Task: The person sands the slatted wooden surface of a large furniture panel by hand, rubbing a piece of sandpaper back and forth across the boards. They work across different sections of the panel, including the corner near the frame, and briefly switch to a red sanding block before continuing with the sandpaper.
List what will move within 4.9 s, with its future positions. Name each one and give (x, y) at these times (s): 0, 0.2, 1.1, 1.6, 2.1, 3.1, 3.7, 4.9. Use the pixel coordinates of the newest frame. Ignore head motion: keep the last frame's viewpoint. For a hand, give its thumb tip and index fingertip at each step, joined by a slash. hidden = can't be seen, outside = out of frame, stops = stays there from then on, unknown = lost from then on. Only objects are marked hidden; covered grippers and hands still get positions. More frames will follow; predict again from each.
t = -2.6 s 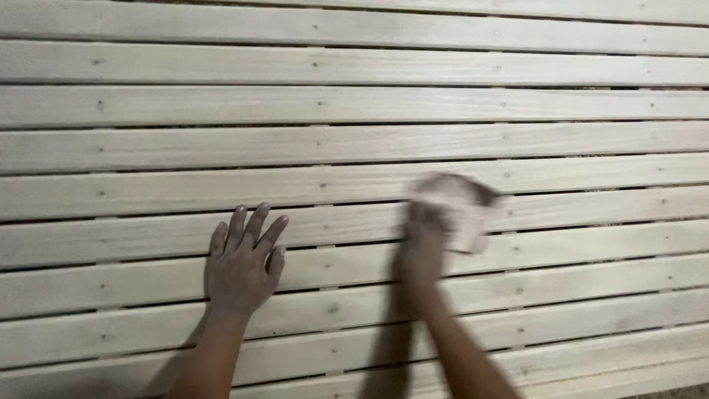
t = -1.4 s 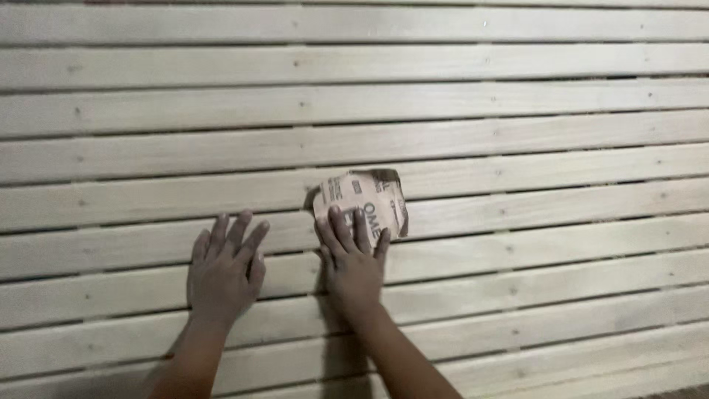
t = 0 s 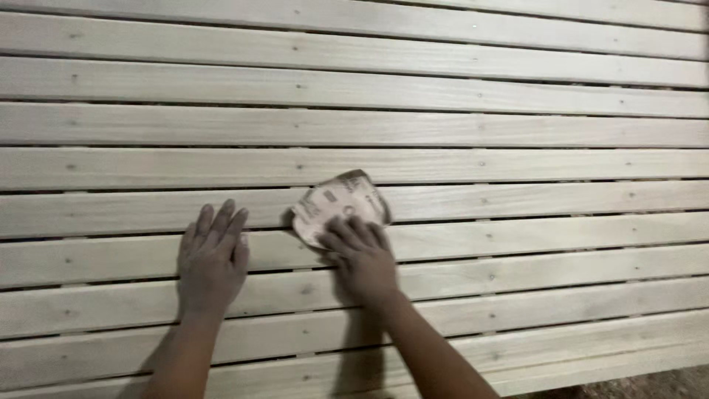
sandpaper sheet with printed backing: (339, 211) (494, 210) (513, 228) (440, 216) (307, 213) (509, 252) (344, 248) (361, 277)
left hand: (243, 239)/(242, 212) (240, 254)/(236, 225) (249, 256)/(245, 228) (254, 255)/(249, 225) (246, 252)/(240, 223) (234, 248)/(230, 219) (234, 248)/(231, 219) (264, 253)/(243, 210)
right hand: (336, 254)/(328, 233) (464, 238)/(461, 234) (467, 223)/(471, 215) (397, 229)/(399, 224) (290, 257)/(287, 241) (454, 262)/(456, 254) (324, 287)/(321, 287) (323, 309)/(316, 302)

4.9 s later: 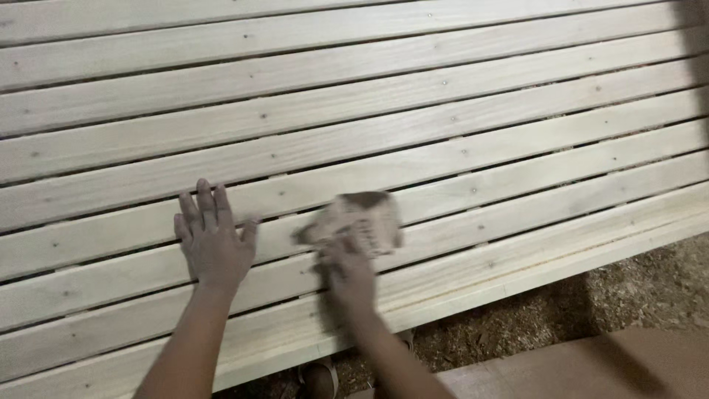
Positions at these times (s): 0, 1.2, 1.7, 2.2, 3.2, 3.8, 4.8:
sandpaper sheet with printed backing: (354, 225) (486, 246) (505, 240) (492, 242) (373, 246) (299, 229) (311, 260)
left hand: (255, 223)/(224, 184) (231, 271)/(213, 238) (232, 266)/(218, 235) (234, 263)/(223, 232) (220, 259)/(206, 234) (217, 284)/(204, 255) (235, 280)/(220, 250)
right hand: (323, 262)/(316, 258) (435, 238)/(436, 248) (444, 219)/(444, 229) (437, 220)/(443, 230) (332, 274)/(332, 273) (260, 298)/(251, 248) (261, 292)/(251, 255)

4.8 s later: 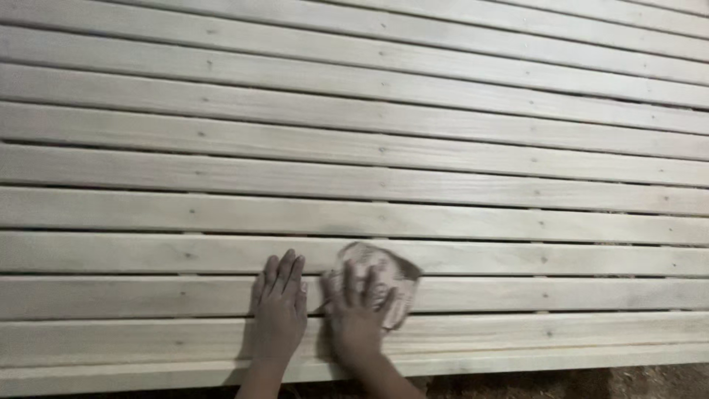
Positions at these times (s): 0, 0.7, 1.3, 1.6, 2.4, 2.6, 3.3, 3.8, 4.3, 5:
sandpaper sheet with printed backing: (374, 285) (318, 303) (521, 331) (352, 330) (411, 340) (546, 350) (449, 345) (195, 320) (364, 309) (404, 295)
left hand: (300, 284)/(293, 253) (185, 265)/(185, 231) (181, 260)/(161, 228) (279, 283)/(255, 250) (315, 309)/(305, 268) (317, 308)/(307, 267) (186, 311)/(179, 270) (148, 301)/(144, 261) (159, 259)/(123, 233) (181, 251)/(141, 227)
right hand: (320, 302)/(324, 265) (294, 365)/(277, 331) (479, 353)/(474, 322) (338, 372)/(326, 345) (394, 369)/(387, 337) (507, 350)/(494, 328) (395, 371)/(396, 339) (160, 378)/(151, 350) (340, 355)/(323, 330) (361, 309)/(356, 276)

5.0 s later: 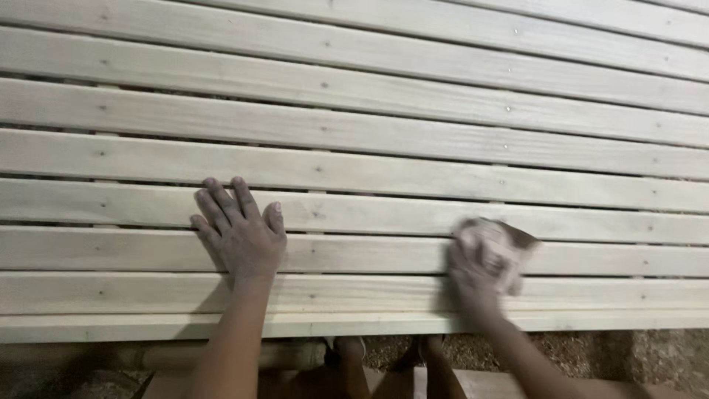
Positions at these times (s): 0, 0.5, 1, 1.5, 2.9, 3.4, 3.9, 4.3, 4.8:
sandpaper sheet with printed backing: (494, 254) (503, 231) (311, 186) (382, 171) (219, 146) (263, 122) (265, 107) (423, 138) (442, 97)
left hand: (276, 203)/(233, 177) (276, 208)/(236, 177) (268, 211)/(237, 176) (358, 190)/(358, 155) (281, 134)/(261, 96) (318, 109)/(315, 99) (317, 92)/(313, 74) (447, 146)/(453, 123) (460, 105)/(473, 68)
right hand: (446, 265)/(442, 233) (451, 252)/(443, 219) (275, 217)/(268, 194) (430, 145)/(418, 146) (487, 156)/(493, 128) (487, 157)/(493, 129) (486, 158)/(492, 130) (489, 160)/(495, 133) (489, 170)/(496, 141)

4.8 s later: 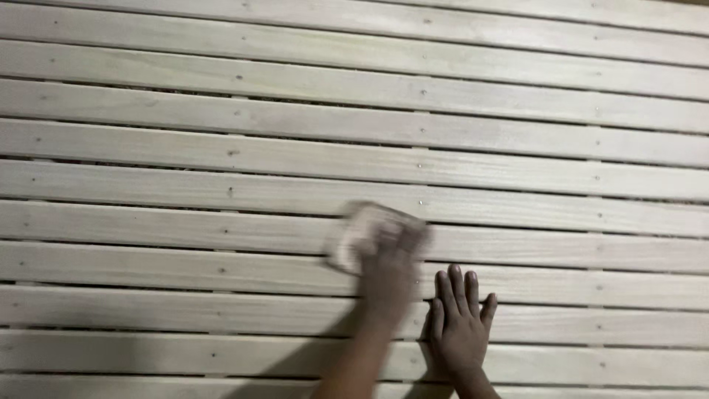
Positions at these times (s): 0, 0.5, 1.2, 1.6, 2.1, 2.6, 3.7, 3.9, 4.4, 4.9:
sandpaper sheet with printed backing: (376, 239) (275, 200) (362, 148) (291, 125) (377, 117) (195, 136) (556, 135) (429, 127) (554, 126) (514, 125)
left hand: (396, 245)/(402, 213) (313, 185)/(298, 162) (396, 152)/(394, 119) (334, 115)/(327, 87) (406, 111)/(405, 77) (241, 121)/(225, 89) (572, 165)/(586, 136) (454, 142)/(466, 116) (562, 155)/(574, 134) (524, 155)/(540, 126)
right hand: (436, 303)/(443, 273) (523, 190)/(542, 161) (484, 181)/(500, 158) (484, 186)/(500, 161) (483, 187)/(498, 162) (488, 187)/(505, 162) (584, 159)/(599, 133) stops

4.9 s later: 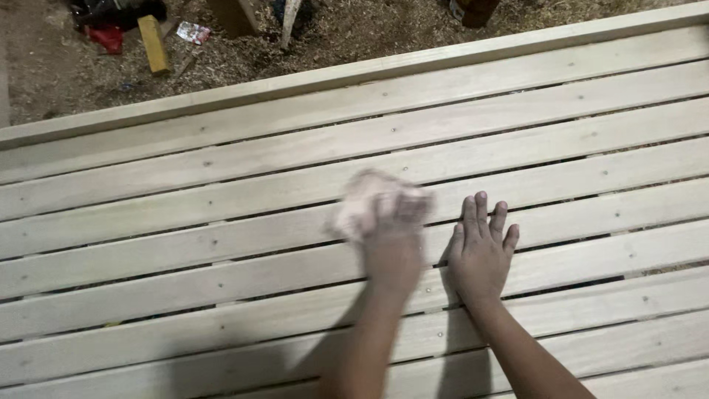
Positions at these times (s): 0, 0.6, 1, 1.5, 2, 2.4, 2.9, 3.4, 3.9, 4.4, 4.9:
sandpaper sheet with printed backing: (378, 207) (402, 209) (178, 277) (151, 317) (311, 263) (306, 257) (431, 215) (587, 176) (479, 193) (391, 186) (624, 153)
left hand: (398, 235)/(403, 203) (417, 237)/(414, 212) (246, 263)/(228, 233) (244, 293)/(251, 272) (331, 294)/(346, 277) (335, 300)/(351, 275) (447, 267)/(467, 249) (599, 228)/(607, 213) (488, 237)/(506, 220) (407, 228)/(426, 203) (628, 211)/(650, 195)
right hand: (459, 229)/(470, 199) (466, 229)/(475, 200) (465, 227)/(471, 199) (467, 221)/(468, 197) (470, 217)/(466, 198) (561, 252)/(582, 219) (606, 255)/(628, 224) (607, 257)/(642, 227) (611, 258)/(639, 228) (613, 258)/(648, 227) (624, 260)/(663, 234)

